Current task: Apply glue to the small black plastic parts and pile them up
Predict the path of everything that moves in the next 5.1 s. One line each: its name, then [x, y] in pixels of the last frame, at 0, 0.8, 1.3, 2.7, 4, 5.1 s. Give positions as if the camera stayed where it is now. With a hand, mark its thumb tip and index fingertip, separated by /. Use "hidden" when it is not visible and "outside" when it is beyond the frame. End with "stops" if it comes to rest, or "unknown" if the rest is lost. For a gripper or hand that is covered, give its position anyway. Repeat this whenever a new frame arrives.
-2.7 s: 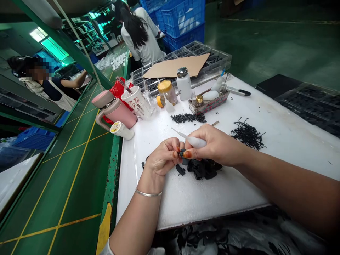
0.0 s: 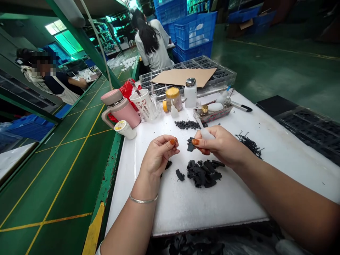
small white glue bottle: [206, 135] [209, 133] [220, 122] [209, 133] [207, 140] [203, 138]
flat black plastic part: [191, 145] [190, 141] [200, 129] [190, 141] [188, 146] [186, 148]
left hand: [178, 141]/[177, 142] [185, 144]/[186, 140] [198, 161]/[204, 163] [179, 141]/[176, 139] [181, 143]/[182, 138] [183, 142]/[184, 141]
right hand: [191, 144]/[199, 148] [193, 142]/[197, 143] [204, 126]/[207, 132] [191, 139]/[198, 147] [188, 147]/[196, 152] [188, 146]/[195, 152]

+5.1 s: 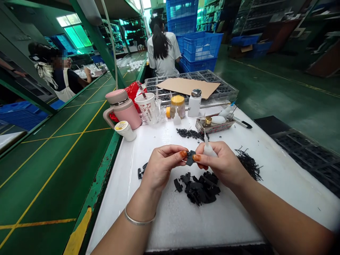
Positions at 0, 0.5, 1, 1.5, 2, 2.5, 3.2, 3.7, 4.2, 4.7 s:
small white glue bottle: [209, 150] [211, 152] [210, 150] [210, 146] [206, 145] [208, 147] [208, 149] [208, 152] [207, 164] [203, 165]
flat black plastic part: [190, 158] [191, 156] [192, 159] [194, 157] [197, 155] [193, 158] [191, 158] [190, 159] [191, 177] [189, 181]
left hand: [187, 152]/[188, 151] [184, 150]/[184, 147] [187, 152]/[185, 150] [187, 152]/[186, 149] [187, 152]/[187, 150] [187, 153]/[186, 151] [189, 153]/[186, 150] [188, 154]/[188, 152] [189, 174]/[185, 168] [187, 178]/[185, 160]
right hand: [193, 157]/[198, 163] [192, 156]/[198, 163] [195, 158]/[200, 164] [197, 155]/[203, 162] [200, 154]/[204, 158] [196, 155]/[202, 162] [194, 157]/[200, 163] [192, 160]/[197, 164] [195, 179]/[203, 180] [193, 183]/[200, 183]

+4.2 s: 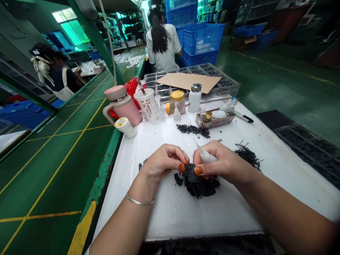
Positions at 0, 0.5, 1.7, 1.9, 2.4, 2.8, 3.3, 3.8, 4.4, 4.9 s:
small white glue bottle: [206, 157] [202, 159] [201, 157] [199, 156] [198, 157] [198, 160] [198, 163] [202, 150] [206, 146] [209, 148]
flat black plastic part: [190, 171] [188, 175] [185, 172] [184, 170] [183, 170] [184, 173] [183, 172] [185, 158] [188, 153] [190, 154]
left hand: [188, 168]/[184, 162] [186, 172]/[185, 155] [185, 168]/[180, 150] [182, 166]/[180, 147] [183, 168]/[182, 145] [183, 170]/[184, 148] [183, 169]/[184, 148] [184, 157]/[182, 145] [184, 151]/[186, 149] [183, 153]/[191, 151]
right hand: [194, 173]/[202, 173] [192, 176]/[199, 176] [189, 173]/[194, 173] [187, 171]/[193, 171] [184, 173]/[192, 175] [182, 176]/[192, 175] [180, 175]/[193, 177] [186, 157]/[191, 162] [189, 152]/[194, 158] [190, 153]/[197, 160]

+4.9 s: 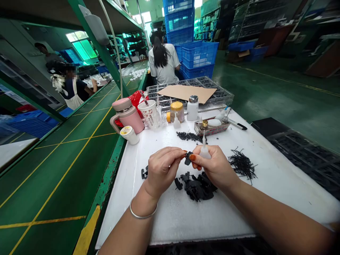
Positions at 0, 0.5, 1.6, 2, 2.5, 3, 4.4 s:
left hand: [182, 157]/[188, 155] [183, 159]/[189, 156] [189, 159]/[188, 150] [189, 159]/[190, 154] [189, 160]/[191, 156] [186, 157]/[185, 148] [185, 162]/[181, 146]
right hand: [188, 157]/[194, 163] [188, 156]/[194, 163] [188, 155]/[194, 163] [188, 155]/[194, 164] [188, 156]/[194, 166] [186, 155]/[189, 161] [183, 160]/[186, 162]

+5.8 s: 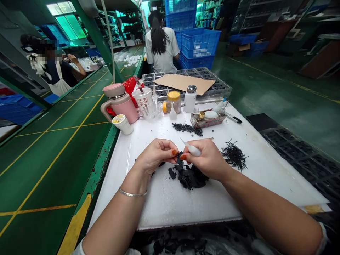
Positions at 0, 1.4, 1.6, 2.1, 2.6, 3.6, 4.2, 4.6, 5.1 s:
small white glue bottle: [193, 150] [196, 142] [197, 141] [196, 142] [197, 142] [198, 139] [198, 141] stops
flat black plastic part: [180, 156] [181, 144] [181, 142] [180, 146] [181, 147] [181, 140] stops
left hand: [181, 152]/[178, 154] [181, 148]/[180, 141] [181, 145]/[181, 140] [176, 145]/[182, 142] [177, 147]/[181, 145] [181, 145]/[180, 137] [182, 146]/[181, 142] [181, 144]/[181, 141] [179, 143]/[179, 140]
right hand: [180, 155]/[188, 161] [180, 144]/[186, 150] [180, 143]/[187, 150] [180, 146]/[187, 152] [180, 146]/[187, 152] [182, 142]/[186, 147] [182, 145]/[185, 147] [182, 146]/[185, 149] [181, 147]/[182, 145]

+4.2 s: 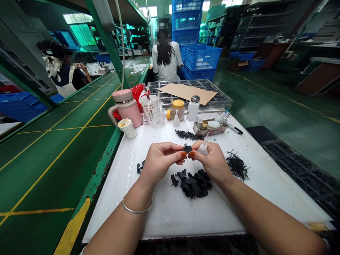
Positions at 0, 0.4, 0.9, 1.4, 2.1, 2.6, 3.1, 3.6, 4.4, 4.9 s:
left hand: [188, 154]/[187, 150] [187, 152]/[186, 148] [185, 151]/[185, 147] [184, 150]/[186, 143] [186, 152]/[188, 145] [187, 150]/[186, 138] [186, 150]/[184, 138] [187, 152]/[183, 135] stops
right hand: [188, 152]/[190, 154] [188, 153]/[190, 156] [186, 154]/[187, 152] [185, 155]/[188, 155] [186, 155]/[187, 157] [187, 153]/[189, 156] [186, 151]/[187, 152] [188, 151]/[186, 145] [189, 151]/[188, 147] [190, 151]/[188, 150]

